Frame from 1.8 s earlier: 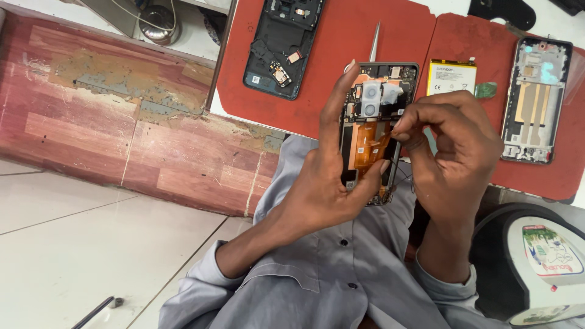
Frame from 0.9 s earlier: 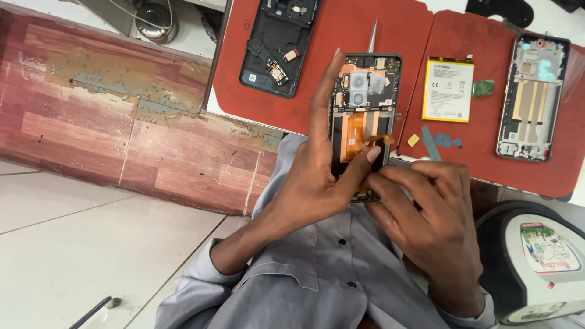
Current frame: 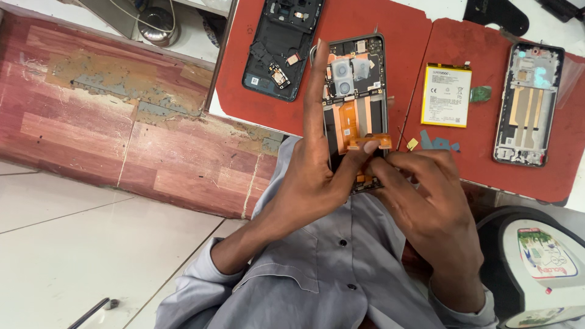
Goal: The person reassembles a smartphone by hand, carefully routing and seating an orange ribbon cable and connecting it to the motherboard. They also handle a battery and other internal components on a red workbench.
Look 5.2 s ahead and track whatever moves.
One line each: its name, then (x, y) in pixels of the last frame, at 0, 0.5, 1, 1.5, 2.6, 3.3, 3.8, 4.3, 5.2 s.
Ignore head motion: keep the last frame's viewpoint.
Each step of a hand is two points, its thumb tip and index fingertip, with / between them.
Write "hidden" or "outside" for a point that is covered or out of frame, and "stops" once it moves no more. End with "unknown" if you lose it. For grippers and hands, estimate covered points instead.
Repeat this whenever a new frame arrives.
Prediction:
opened smartphone with motherboard: (355, 114) (347, 111) (342, 109) (340, 108) (337, 108) (344, 110) (343, 110) (342, 112) (339, 125)
orange ribbon cable with small circuit board: (375, 143) (370, 137) (366, 135) (361, 146) (360, 130) (366, 144) (365, 147) (372, 153) (352, 158)
orange ribbon cable: (348, 126) (343, 123) (340, 124) (337, 137) (333, 124) (341, 124) (342, 123) (337, 124) (332, 139)
left hand: (368, 134)/(316, 48) (363, 139)/(304, 53) (364, 141)/(302, 52) (370, 134)/(364, 127) (359, 133)/(344, 95) (358, 140)/(341, 89) (347, 161)/(337, 83) (360, 148)/(335, 73) (350, 132)/(280, 61)
right hand: (377, 190)/(377, 160) (377, 183)/(378, 159) (366, 188)/(388, 153) (378, 173)/(392, 158) (393, 166)/(380, 155) (392, 175)/(375, 166) (394, 178)/(375, 160) (397, 176)/(375, 155) (410, 167)/(425, 144)

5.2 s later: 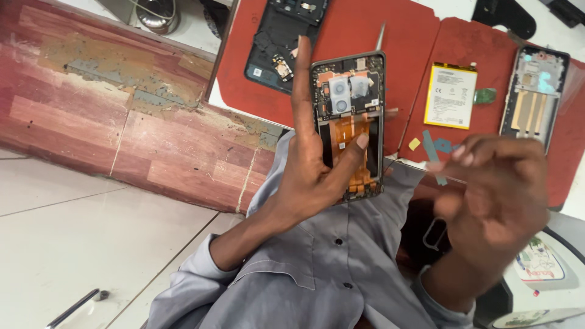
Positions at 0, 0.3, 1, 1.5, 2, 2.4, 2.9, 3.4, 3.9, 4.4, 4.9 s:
opened smartphone with motherboard: (350, 126) (370, 143) (375, 136) (376, 133) (383, 136) (382, 136) (379, 138) (380, 137) (371, 140) (376, 142) (378, 143)
orange ribbon cable with small circuit board: (362, 160) (375, 165) (370, 166) (374, 159) (380, 157) (381, 158) (377, 159) (382, 157) (395, 156) (396, 179) (386, 150)
orange ribbon cable: (343, 140) (360, 153) (362, 150) (363, 147) (368, 150) (368, 150) (366, 151) (366, 151) (360, 152) (360, 163) (364, 143)
left hand: (360, 133)/(294, 58) (364, 161)/(327, 68) (354, 126)/(362, 75) (364, 169)/(357, 69) (377, 166)/(363, 72) (377, 170)/(367, 73) (372, 170)/(366, 77) (373, 165)/(369, 69) (391, 158)/(395, 131) (390, 157)/(387, 150) (375, 148)/(368, 152)
right hand: (418, 171)/(436, 149) (390, 135)/(397, 130) (395, 136)/(401, 138) (391, 138)/(406, 124) (397, 132)/(412, 122) (394, 134)/(405, 125) (384, 134)/(398, 125) (391, 134)/(403, 129) (407, 137)/(418, 140) (401, 135)/(415, 131) (404, 155)/(404, 128)

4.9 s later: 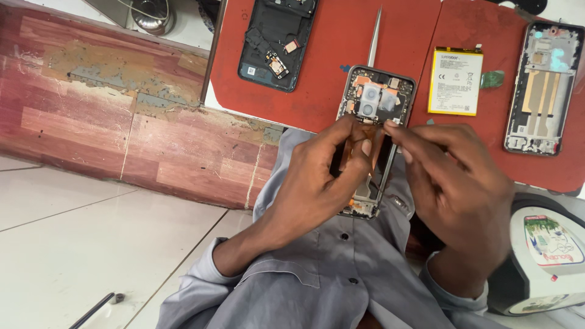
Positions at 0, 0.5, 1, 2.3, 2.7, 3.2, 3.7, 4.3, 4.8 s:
opened smartphone with motherboard: (369, 141) (368, 135) (367, 128) (365, 126) (365, 127) (357, 130) (359, 133) (357, 133) (354, 135)
orange ribbon cable with small circuit board: (378, 148) (381, 153) (384, 143) (382, 142) (380, 142) (379, 146) (379, 149) (372, 128) (372, 136)
orange ribbon cable: (355, 142) (353, 154) (355, 142) (356, 135) (357, 134) (352, 135) (352, 136) (348, 139) (347, 154)
left hand: (365, 146)/(360, 150) (374, 152)/(370, 146) (360, 138)/(314, 71) (362, 137)/(337, 83) (362, 139)/(337, 84) (354, 139)/(327, 87) (355, 143)/(333, 86) (350, 147)/(330, 87) (314, 163)/(327, 86)
right hand: (397, 152)/(395, 125) (369, 173)/(388, 131) (389, 159)/(412, 137) (408, 146)/(386, 116) (394, 147)/(382, 118) (383, 153)/(372, 119) (368, 145)/(381, 119) (368, 154)/(365, 126) (363, 155)/(358, 130)

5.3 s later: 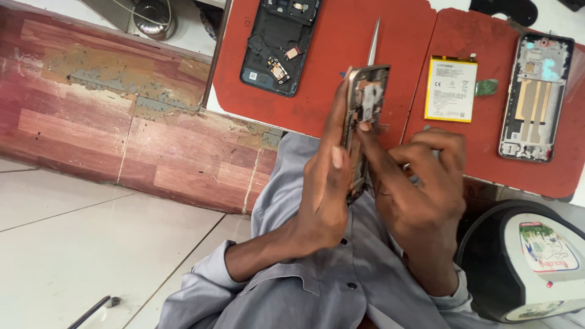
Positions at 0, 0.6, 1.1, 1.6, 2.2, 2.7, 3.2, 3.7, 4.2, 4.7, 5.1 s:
opened smartphone with motherboard: (363, 133) (365, 130) (385, 144) (386, 143) (388, 145) (380, 144) (375, 143) (369, 135) (355, 120) (349, 115) (354, 115)
orange ribbon cable with small circuit board: (376, 146) (373, 159) (384, 173) (384, 173) (386, 175) (380, 173) (375, 167) (370, 159) (363, 146) (361, 137) (363, 140)
orange ribbon cable: (354, 153) (354, 151) (369, 160) (370, 158) (372, 158) (366, 158) (360, 161) (356, 156) (348, 142) (347, 136) (350, 137)
left hand: (332, 153)/(334, 90) (356, 149)/(338, 72) (375, 156)/(360, 91) (377, 153)/(360, 86) (381, 155)/(367, 99) (377, 159)/(356, 97) (349, 137)/(349, 88) (343, 125)/(358, 85) (319, 120)/(327, 82) (325, 112)/(328, 71) (330, 116)/(331, 71)
right hand: (366, 158)/(361, 127) (431, 185)/(461, 123) (393, 149)/(397, 111) (398, 142)/(393, 117) (398, 141)/(393, 132) (389, 145)/(384, 129) (374, 174)/(379, 114) (369, 194)/(367, 128) (374, 212)/(401, 145) (376, 194)/(378, 183) (363, 195)/(360, 192)

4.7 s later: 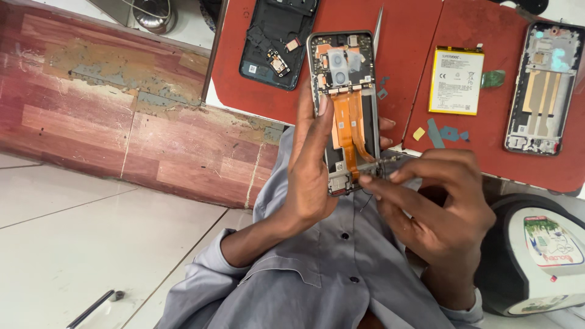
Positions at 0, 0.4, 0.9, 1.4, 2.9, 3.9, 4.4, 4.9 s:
opened smartphone with motherboard: (346, 111) (351, 111) (361, 117) (355, 115) (380, 137) (364, 129) (364, 128) (380, 144)
orange ribbon cable with small circuit board: (358, 133) (360, 136) (362, 142) (361, 139) (374, 170) (369, 154) (371, 154) (376, 174)
orange ribbon cable: (345, 133) (347, 133) (353, 138) (351, 135) (414, 130) (383, 98) (380, 96) (400, 119)
left hand: (322, 108)/(326, 68) (326, 111)/(328, 67) (336, 103)/(347, 69) (331, 101)/(349, 69) (370, 143)/(376, 104) (357, 157)/(347, 88) (361, 152)/(357, 88) (364, 178)/(359, 103)
right hand: (374, 190)/(375, 179) (360, 192)/(357, 188) (371, 191)/(361, 182) (368, 183)/(370, 177) (474, 118)/(489, 117) (377, 185)/(383, 175) (365, 219)/(373, 176) (387, 146)/(392, 111)

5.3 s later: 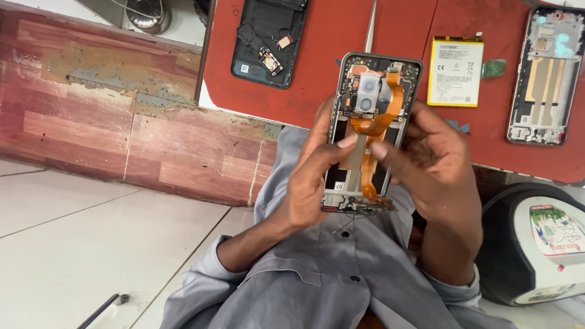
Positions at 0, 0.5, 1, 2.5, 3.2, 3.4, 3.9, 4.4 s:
opened smartphone with motherboard: (369, 133) (365, 127) (358, 121) (342, 117) (344, 121) (345, 123) (341, 117) (345, 117)
orange ribbon cable with small circuit board: (369, 164) (366, 156) (362, 149) (356, 137) (356, 142) stops
orange ribbon cable: (393, 106) (387, 100) (375, 91) (335, 86) (340, 89) (343, 91) (339, 87) (346, 89)
left hand: (342, 143)/(346, 97) (336, 126)/(354, 91) (355, 146)/(336, 79) (368, 164)/(338, 54) (370, 190)/(343, 69) (372, 192)/(346, 76) (371, 183)/(347, 71) (367, 205)/(347, 78)
right hand: (377, 146)/(380, 108) (364, 175)/(377, 107) (370, 177)/(416, 78) (434, 167)/(442, 159) (430, 151)/(444, 140) (443, 159)/(456, 150) (408, 191)/(427, 153) (397, 197)/(397, 155)

